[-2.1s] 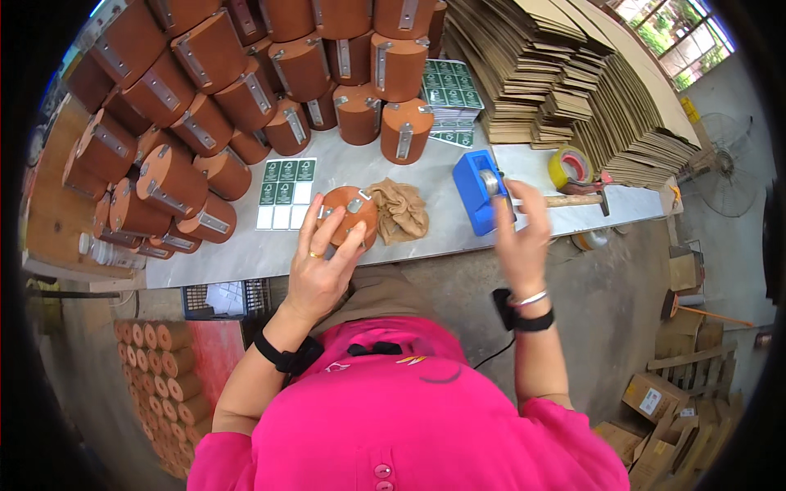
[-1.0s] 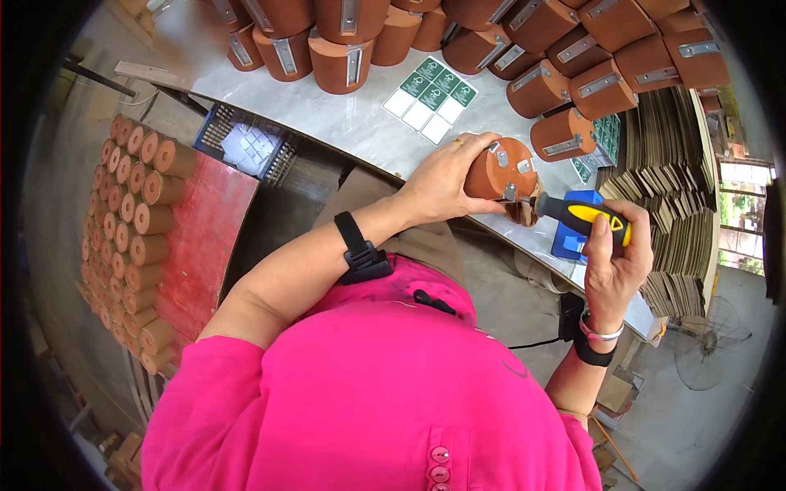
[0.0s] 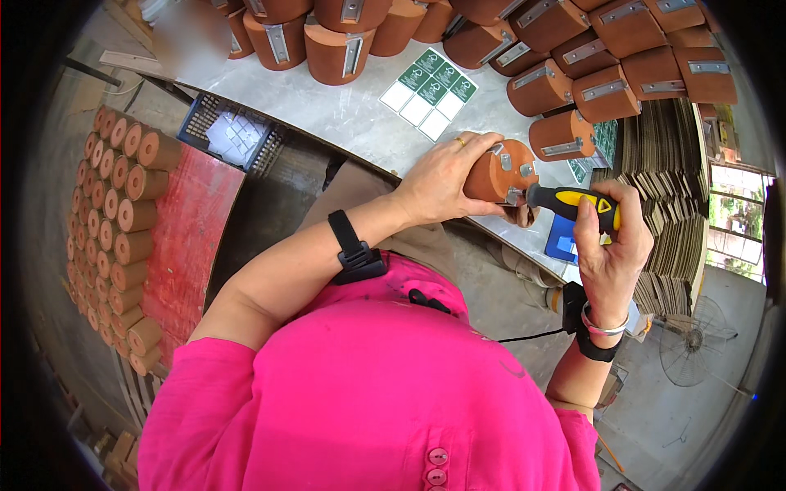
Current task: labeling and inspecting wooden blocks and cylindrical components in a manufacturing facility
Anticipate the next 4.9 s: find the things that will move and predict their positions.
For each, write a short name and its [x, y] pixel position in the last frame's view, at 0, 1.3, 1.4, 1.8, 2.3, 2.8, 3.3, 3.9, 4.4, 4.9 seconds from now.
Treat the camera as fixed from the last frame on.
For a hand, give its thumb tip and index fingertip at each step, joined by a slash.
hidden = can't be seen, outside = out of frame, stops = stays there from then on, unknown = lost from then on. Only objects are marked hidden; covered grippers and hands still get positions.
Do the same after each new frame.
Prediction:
brown cylinder with metal strips: [500, 173] [497, 173] [497, 171] [495, 169] [497, 169] [504, 171] [506, 179] [509, 177] [508, 173] [480, 146]
black and yellow screwdriver: [567, 204] [557, 196] [553, 194] [546, 196] [567, 184] [587, 210] [574, 220] [581, 222] [595, 253] [593, 259]
crumpled tan rag: [519, 215] [519, 215] [519, 215] [519, 215] [519, 215] [519, 215] [519, 215] [519, 215] [519, 215] [512, 179]
left hand: [498, 212]/[499, 135] [495, 211]/[499, 135] [496, 211]/[500, 134] [494, 209]/[495, 131] [492, 209]/[493, 133] [512, 207]/[510, 132] [506, 192]/[513, 141] [493, 214]/[518, 181] [494, 213]/[531, 166] [495, 102]/[494, 113]
right hand: [583, 201]/[597, 192] [589, 224]/[577, 213] [594, 225]/[580, 216] [586, 224]/[561, 220] [546, 177]/[571, 165] [600, 193]/[599, 205] [586, 206]/[586, 213] [590, 211]/[594, 215] [596, 249]/[601, 244] [498, 189]/[517, 169]

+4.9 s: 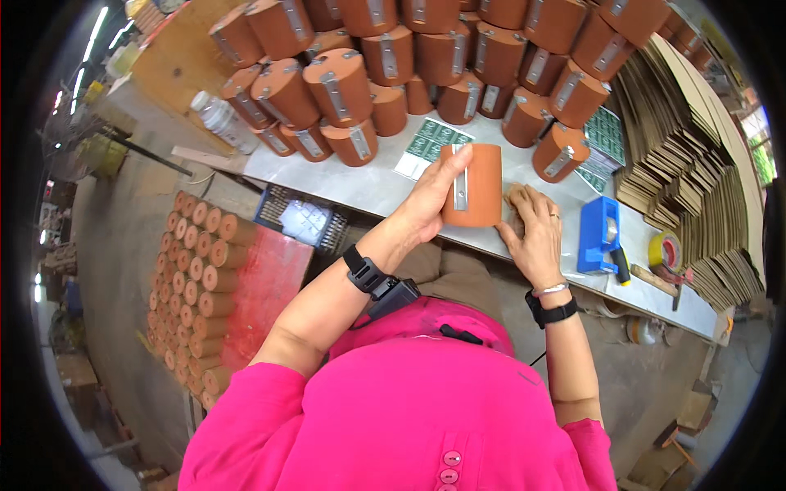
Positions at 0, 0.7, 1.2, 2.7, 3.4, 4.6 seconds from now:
brown cylinder with metal strips: [472, 185] [440, 168] [466, 209] [467, 200] [442, 172] [504, 177]
crumpled tan rag: [516, 206] [467, 243] [542, 170] [541, 211] stops
left hand: [463, 145]/[481, 155] [416, 132]/[458, 143] [434, 158]/[490, 170] [434, 166]/[471, 175] [402, 151]/[452, 156] [433, 170]/[421, 172]
right hand: [511, 220]/[521, 197] [467, 246]/[457, 230] [543, 160]/[544, 147] [443, 235]/[495, 185] [452, 241]/[498, 183] [501, 221]/[552, 180]

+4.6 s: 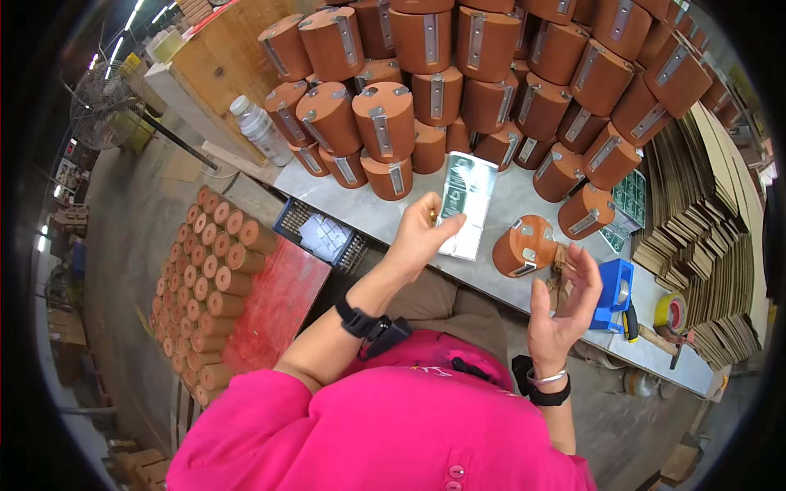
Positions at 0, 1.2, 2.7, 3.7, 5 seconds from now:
sheet of green labels: [465, 205] [490, 235] [458, 195] stops
single green label: hidden [500, 247] [544, 278] [558, 274] [527, 265]
left hand: [465, 218]/[453, 218] [495, 259]/[487, 254] [522, 273]/[535, 268] [531, 249]/[521, 216] [518, 243]/[522, 228]
right hand: [523, 277]/[576, 244] [515, 260]/[519, 253] [562, 276]/[569, 262] [570, 274]/[564, 279] [530, 261]/[533, 273]

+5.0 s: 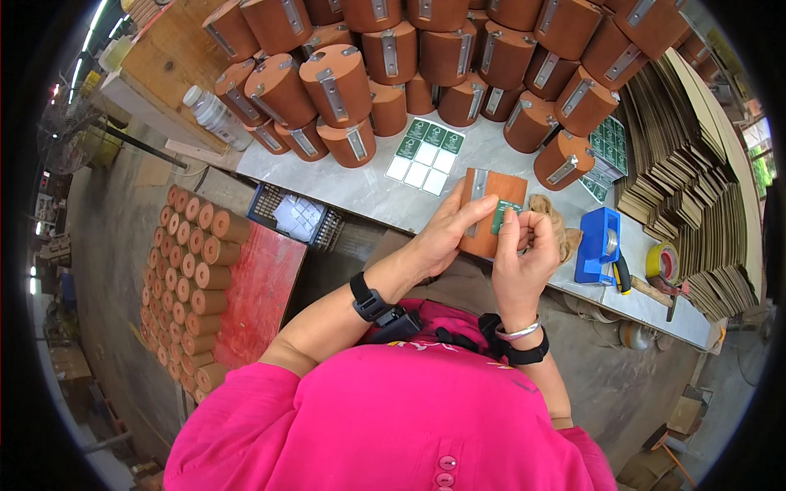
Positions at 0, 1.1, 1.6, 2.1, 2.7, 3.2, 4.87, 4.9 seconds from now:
brown cylinder with metal strips: [491, 212] [427, 206] [396, 214] [461, 242] [464, 223] [506, 214] [497, 200] [497, 200]
single green label: [505, 218] [418, 204] [389, 214] [448, 261] [467, 225] hidden hidden hidden
tan cardboard strip: hidden [720, 109] [716, 109] [516, 165] [496, 198] [482, 203] [487, 214] [487, 213]
left hand: [491, 196]/[495, 180] [411, 208]/[442, 190] [381, 220]/[410, 194] [434, 259]/[479, 205] [471, 221]/[480, 201] [479, 245]/[493, 196] [480, 223]/[504, 171] [480, 223]/[504, 170]
right hand: [507, 214]/[513, 227] [722, 145]/[739, 156] [717, 135]/[732, 157] [514, 247]/[555, 229] [516, 284]/[509, 248] [516, 272]/[505, 244] [510, 268]/[503, 248] [511, 268]/[504, 249]

